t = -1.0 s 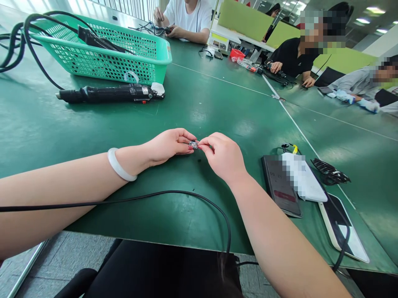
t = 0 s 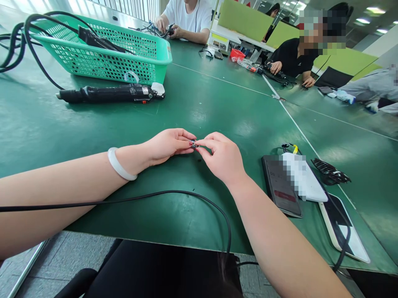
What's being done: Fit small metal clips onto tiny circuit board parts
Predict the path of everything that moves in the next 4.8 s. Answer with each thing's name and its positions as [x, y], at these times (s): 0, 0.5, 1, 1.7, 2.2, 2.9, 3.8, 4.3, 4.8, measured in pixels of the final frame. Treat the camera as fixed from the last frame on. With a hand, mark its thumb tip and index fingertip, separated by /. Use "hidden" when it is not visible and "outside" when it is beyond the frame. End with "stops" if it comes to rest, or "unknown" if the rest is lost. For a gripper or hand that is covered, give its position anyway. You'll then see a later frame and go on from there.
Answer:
right hand: [199, 147]/[194, 144] [200, 147]/[194, 145] [200, 147]/[193, 144] [203, 160]/[200, 160] [201, 147]/[200, 153] [199, 146]/[197, 154] [198, 146]/[194, 147] stops

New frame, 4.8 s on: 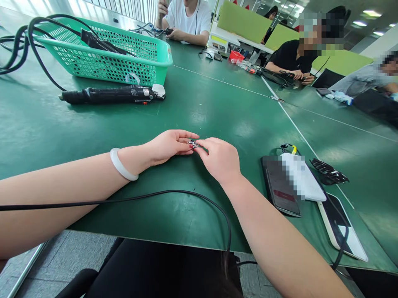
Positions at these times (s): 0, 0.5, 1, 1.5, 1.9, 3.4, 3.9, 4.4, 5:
tiny circuit board: [194, 144] [194, 146] [208, 137] [193, 145] hidden hidden hidden hidden hidden
tiny circuit board: hidden hidden hidden hidden hidden [86, 138] hidden hidden [193, 126]
rectangular metal clip: hidden hidden hidden hidden hidden [98, 142] hidden hidden [216, 161]
left hand: [196, 147]/[201, 139] [195, 143]/[200, 138] [191, 142]/[196, 135] [196, 142]/[204, 139] [192, 148]/[200, 146] [88, 138]/[89, 135] unknown
right hand: [197, 146]/[194, 146] [197, 147]/[195, 146] [211, 142]/[210, 140] [194, 145]/[192, 147] [192, 146]/[193, 148] [215, 134]/[206, 140] [214, 134]/[206, 142] [210, 138]/[204, 145] [215, 140]/[209, 143]

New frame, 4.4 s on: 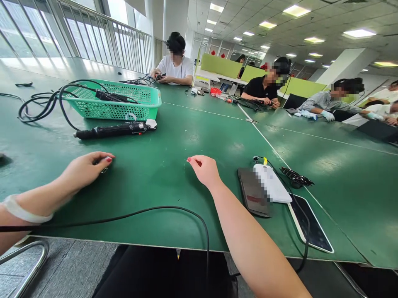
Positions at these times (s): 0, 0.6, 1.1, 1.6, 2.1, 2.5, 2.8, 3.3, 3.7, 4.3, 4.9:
tiny circuit board: hidden [177, 150] [177, 152] [178, 154] [178, 153] [179, 153] [179, 153] [179, 154] [182, 161] [186, 163] [185, 163]
right hand: [190, 158]/[187, 164] [195, 159]/[192, 162] [184, 163]/[180, 163] [183, 164]/[180, 165] [184, 163]/[181, 165] [184, 162]/[180, 164] [185, 163]/[180, 165] [191, 167]/[188, 164] [189, 161]/[188, 162] [187, 157]/[188, 161] [186, 157]/[188, 162]

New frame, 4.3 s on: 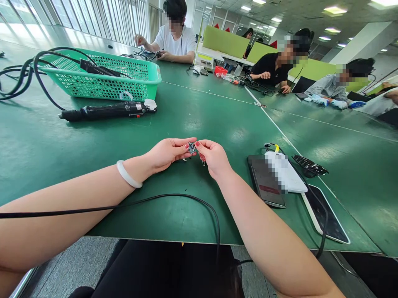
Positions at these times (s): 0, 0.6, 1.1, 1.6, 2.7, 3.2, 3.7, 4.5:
left hand: [191, 147]/[196, 140] [195, 150]/[200, 142] [194, 156]/[199, 142] [193, 154]/[198, 142] [193, 150]/[196, 141] [187, 144]/[190, 140] stops
right hand: [193, 141]/[194, 146] [193, 142]/[194, 147] [193, 143]/[195, 149] [194, 143]/[196, 150] [193, 142]/[195, 150] [192, 157]/[189, 159] [192, 148]/[192, 151] [188, 151]/[193, 151]

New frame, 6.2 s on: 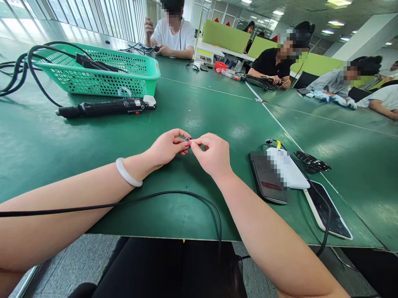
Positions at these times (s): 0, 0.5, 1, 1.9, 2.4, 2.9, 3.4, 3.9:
tiny circuit board: [187, 142] [184, 136] [183, 138] [190, 150] [191, 144] [186, 141] stops
left hand: [192, 143]/[191, 140] [182, 136]/[185, 133] [183, 139]/[185, 135] [191, 148]/[195, 150] [189, 144]/[195, 143] [185, 142]/[188, 138] [185, 142]/[187, 138] [187, 145]/[187, 137]
right hand: [193, 142]/[189, 146] [190, 149]/[187, 149] [192, 146]/[188, 149] [194, 147]/[192, 148] [200, 141]/[197, 142] [205, 153]/[201, 155] stops

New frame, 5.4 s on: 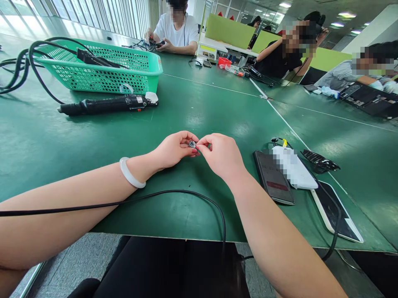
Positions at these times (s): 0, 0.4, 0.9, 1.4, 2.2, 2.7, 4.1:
tiny circuit board: [193, 145] [193, 146] [193, 143] [194, 148] [202, 139] [201, 138] [124, 133]
left hand: [198, 151]/[199, 144] [198, 152]/[200, 145] [197, 148]/[197, 140] [196, 154]/[195, 144] [197, 157]/[195, 132] [197, 156]/[195, 131] [132, 133]/[134, 130]
right hand: [201, 145]/[197, 150] [201, 145]/[196, 149] [199, 146]/[198, 143] [197, 151]/[198, 150] [206, 143]/[205, 139] [205, 142]/[204, 137] [205, 136]/[203, 137]

